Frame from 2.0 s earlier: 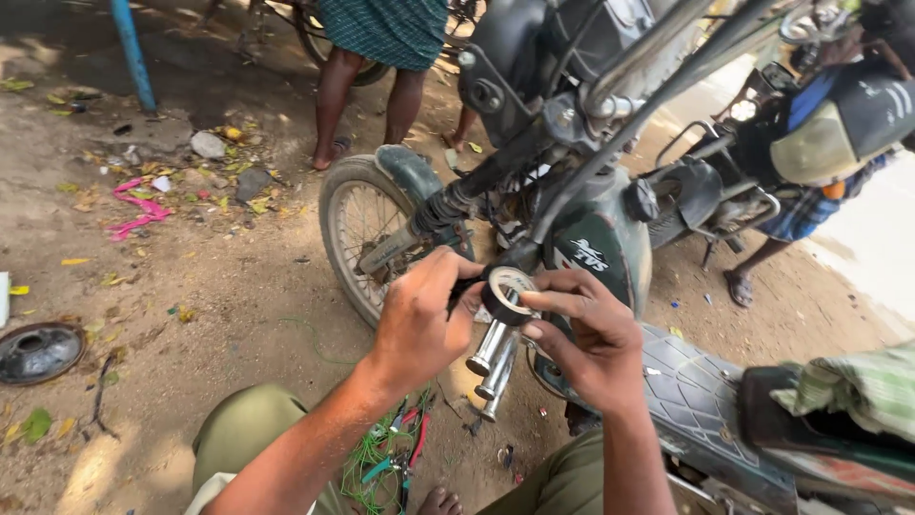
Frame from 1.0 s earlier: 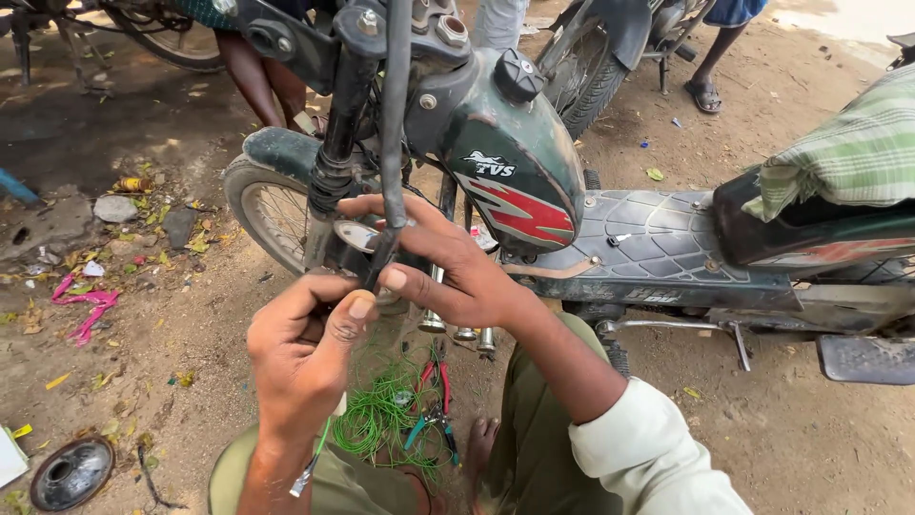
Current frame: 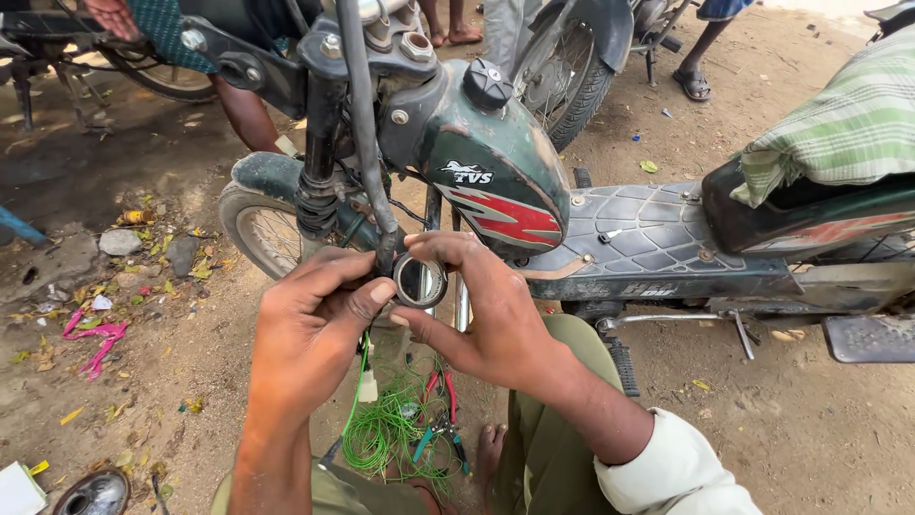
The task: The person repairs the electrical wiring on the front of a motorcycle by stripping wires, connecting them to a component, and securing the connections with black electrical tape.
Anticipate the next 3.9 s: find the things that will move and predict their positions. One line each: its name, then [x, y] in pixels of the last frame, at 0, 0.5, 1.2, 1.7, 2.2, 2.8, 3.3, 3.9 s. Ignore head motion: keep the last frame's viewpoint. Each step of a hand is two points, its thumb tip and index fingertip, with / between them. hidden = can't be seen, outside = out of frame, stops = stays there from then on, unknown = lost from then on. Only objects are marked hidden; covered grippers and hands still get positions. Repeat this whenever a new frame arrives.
black electrical tape roll: [419, 280] [429, 267] [425, 384] [422, 474] [496, 306] [676, 230] [688, 228] [694, 203]
black sleeved wiring harness: [386, 249] [404, 250] [333, 214] [373, 266] [341, 246] [352, 243] [355, 249] [331, 281]
left hand: [384, 290]/[380, 266] [405, 285]/[403, 275] [367, 257]/[356, 251] [391, 298]/[397, 295] [350, 271]/[365, 280] [349, 306]/[367, 295] [341, 315]/[357, 307] [278, 330]/[329, 336]
right hand: [398, 323]/[418, 249] [410, 326]/[433, 299] [448, 465]/[428, 441] [420, 496]/[407, 469] [498, 310]/[475, 293] [662, 235]/[682, 210] [667, 228]/[706, 193] [664, 208]/[716, 171]

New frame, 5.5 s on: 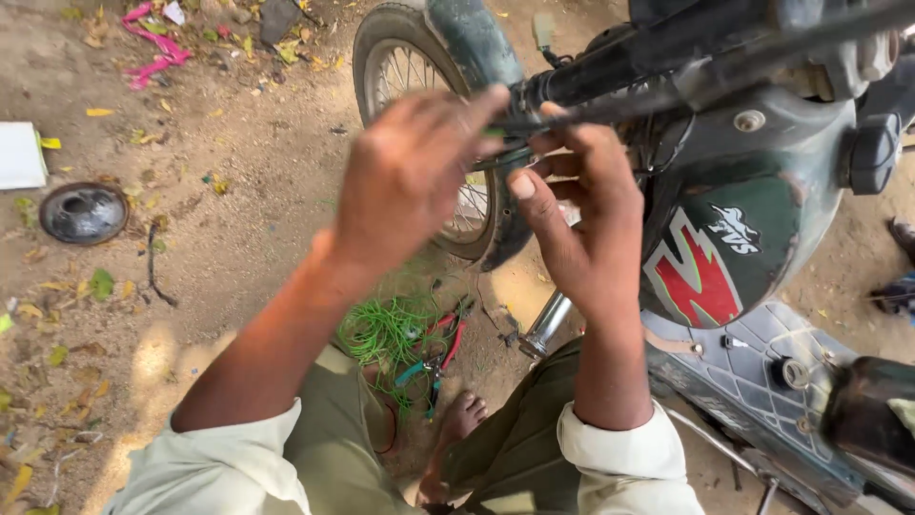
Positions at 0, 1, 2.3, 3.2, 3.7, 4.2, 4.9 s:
black sleeved wiring harness: [572, 116] outside hidden [759, 57] [748, 54] [735, 55] [734, 67]
left hand: [494, 134]/[507, 79] outside [510, 142]/[491, 132] [601, 183]/[591, 160] outside outside outside
right hand: [529, 172]/[552, 126] [542, 136]/[552, 114] [655, 71]/[681, 30] [721, 45]/[770, 7] [720, 56]/[774, 1] [689, 63]/outside [664, 33]/outside

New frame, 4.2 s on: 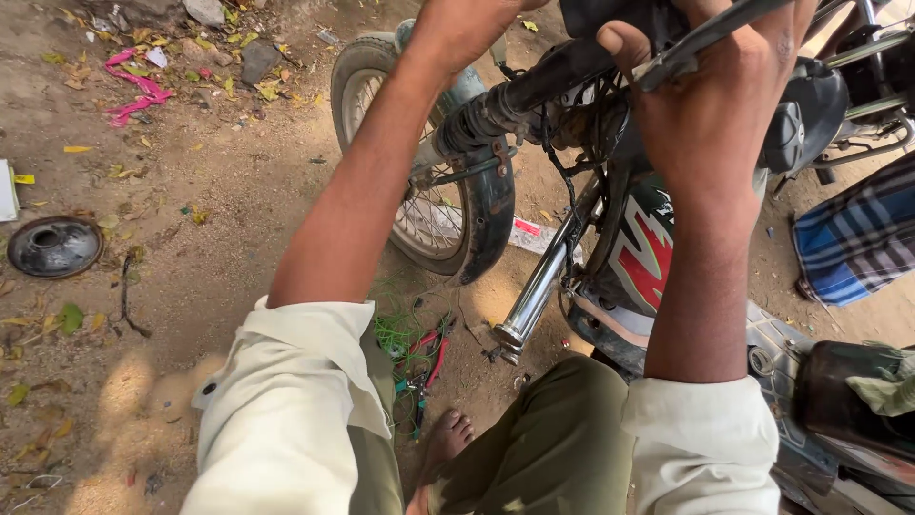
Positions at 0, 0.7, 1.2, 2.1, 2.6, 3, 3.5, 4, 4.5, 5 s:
black sleeved wiring harness: [665, 67] [662, 74] [665, 28] [537, 64] hidden hidden hidden outside [507, 10] outside
left hand: outside [565, 19]/[578, 1] [546, 29]/[565, 9] [537, 18]/[542, 19] unknown
right hand: [619, 66]/[666, 8] [596, 41]/outside [621, 27]/outside [687, 14]/[691, 1] [708, 77]/[719, 91] [714, 143]/[788, 115] [691, 140]/[762, 109] [679, 155]/[745, 128] [672, 176]/[731, 145] [677, 175]/[739, 143]

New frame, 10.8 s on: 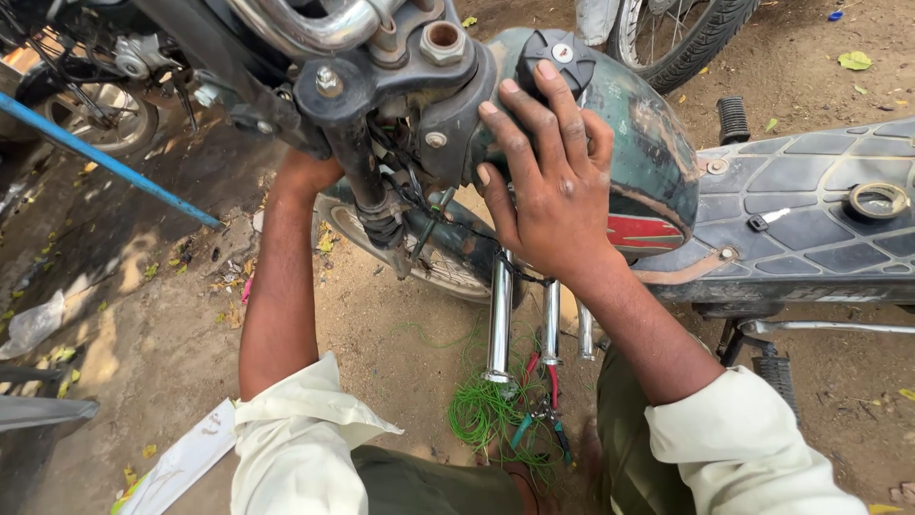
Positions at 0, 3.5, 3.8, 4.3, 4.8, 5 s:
white headlight bulb holder with wires: [492, 374] [492, 374] [492, 374] [492, 374] [492, 374] [504, 347]
right hand: [487, 165]/[490, 107] [452, 288]/[462, 295] [439, 293]/[449, 300] [456, 287]/[475, 298] [456, 290]/[469, 299] [453, 287]/[467, 297]

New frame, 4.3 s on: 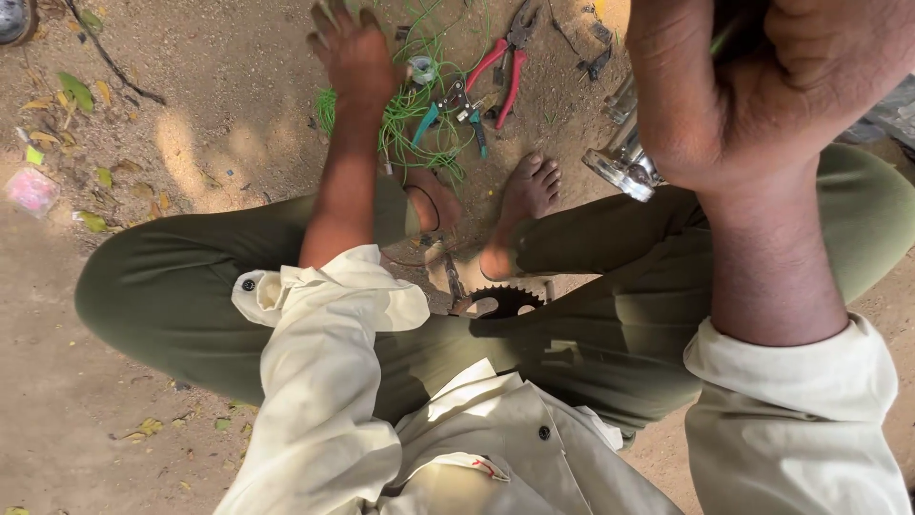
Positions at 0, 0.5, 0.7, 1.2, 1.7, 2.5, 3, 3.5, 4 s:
white headlight bulb holder with wires: [420, 69] [420, 69] [450, 77] outside [407, 76] [579, 493] [473, 429] outside hidden
left hand: [387, 60]/[366, 23] [432, 70]/[420, 46] [443, 76]/[431, 54] outside [368, 6]/outside [520, 353]/[558, 330] [750, 172]/[801, 35] unknown
right hand: outside/[700, 38] outside/[704, 34] outside/[696, 22] outside/[699, 15] unknown

